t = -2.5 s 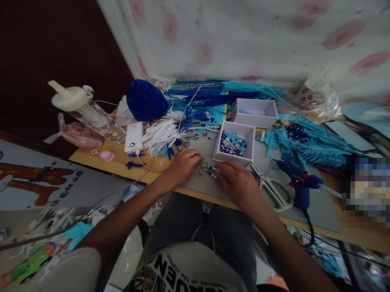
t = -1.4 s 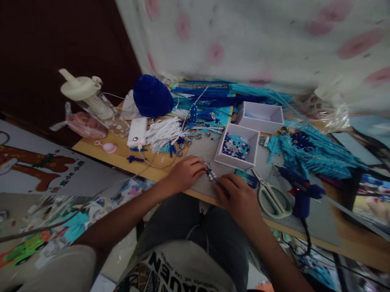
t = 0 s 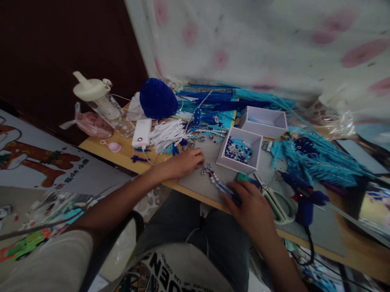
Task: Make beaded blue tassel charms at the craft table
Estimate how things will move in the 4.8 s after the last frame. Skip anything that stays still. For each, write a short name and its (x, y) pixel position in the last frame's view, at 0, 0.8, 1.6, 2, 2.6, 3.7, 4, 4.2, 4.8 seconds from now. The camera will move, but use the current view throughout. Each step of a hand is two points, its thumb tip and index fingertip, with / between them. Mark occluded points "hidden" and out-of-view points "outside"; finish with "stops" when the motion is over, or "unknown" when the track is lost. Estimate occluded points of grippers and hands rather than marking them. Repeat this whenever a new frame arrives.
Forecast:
dark blue hot glue gun: (304, 194) (304, 195) (246, 187) (229, 178) (227, 174) (232, 173) (232, 173) (239, 172) (226, 175)
left hand: (200, 166)/(203, 165) (201, 175)/(206, 169) (204, 175)/(206, 170) (203, 175)/(206, 171) (204, 175)/(206, 170) (204, 176)/(206, 171) (203, 175)/(206, 171) (202, 175)/(204, 170) (202, 177)/(205, 175)
right hand: (223, 192)/(227, 185) (292, 202)/(312, 207) (234, 191)/(237, 209) (221, 179)/(223, 188) (219, 176)/(221, 177) (223, 176)/(225, 186) (224, 176)/(229, 189) (228, 176)/(232, 190) (218, 178)/(221, 180)

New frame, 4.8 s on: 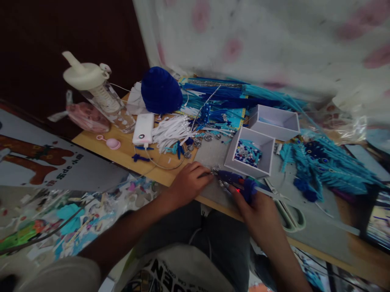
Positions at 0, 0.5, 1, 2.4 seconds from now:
beaded light blue tassel charm: (227, 188) (227, 189) (227, 190) (233, 194)
dark blue hot glue gun: (240, 182) (240, 184) (247, 185) (326, 197)
left hand: (211, 181)/(213, 178) (210, 182)/(213, 178) (210, 182)/(214, 179) (205, 172)/(195, 184)
right hand: (232, 185)/(232, 185) (231, 186)/(232, 185) (236, 187)/(238, 196) (312, 198)/(314, 199)

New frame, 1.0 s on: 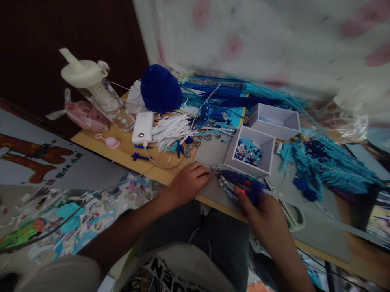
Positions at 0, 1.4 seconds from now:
dark blue hot glue gun: (247, 184) (327, 197)
left hand: (210, 181)/(214, 178) (205, 171)/(195, 183)
right hand: (236, 186)/(238, 195) (312, 197)/(314, 198)

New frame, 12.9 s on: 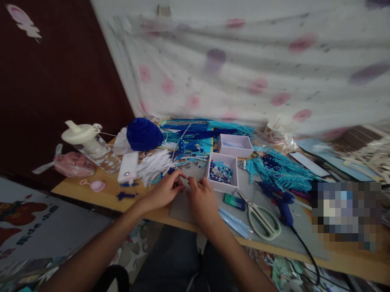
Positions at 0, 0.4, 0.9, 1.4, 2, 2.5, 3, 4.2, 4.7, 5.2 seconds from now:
beaded light blue tassel charm: (224, 215) (224, 215) (224, 215) (224, 215) (218, 211) (216, 210) (207, 201) stops
left hand: (183, 186)/(187, 180) (181, 187)/(183, 188) (180, 183)/(181, 187) (187, 182)/(188, 187) (195, 173)/(191, 178) (187, 173)/(185, 176) (176, 176)/(175, 179) (180, 163)/(185, 163) (179, 153)/(182, 152) (197, 147)/(200, 149)
right hand: (190, 189)/(186, 185) (193, 188)/(191, 190) (189, 192)/(185, 182) (186, 187)/(184, 179) (220, 213)/(222, 203) (219, 216)/(221, 204) unknown

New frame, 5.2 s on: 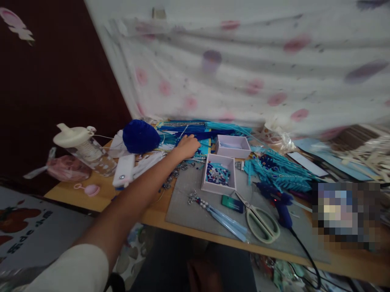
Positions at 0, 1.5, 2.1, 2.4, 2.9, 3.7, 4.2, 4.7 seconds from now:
beaded light blue tassel charm: (214, 213) (204, 206) (198, 201) (219, 213) (219, 213) (224, 221) (197, 198) (196, 199)
left hand: (194, 148)/(197, 151) (190, 201)/(188, 197) (185, 197)/(187, 191) (185, 193)/(190, 192) (185, 195)/(192, 192) (186, 200)/(195, 195) (187, 203)/(193, 195) (187, 203)/(193, 196)
right hand: (191, 264)/(187, 266) (198, 213)/(199, 213) (195, 203)/(196, 206) (192, 199)/(192, 203) (193, 196)/(193, 201) (194, 195)/(191, 200) (200, 210)/(194, 195) (199, 209)/(192, 196)

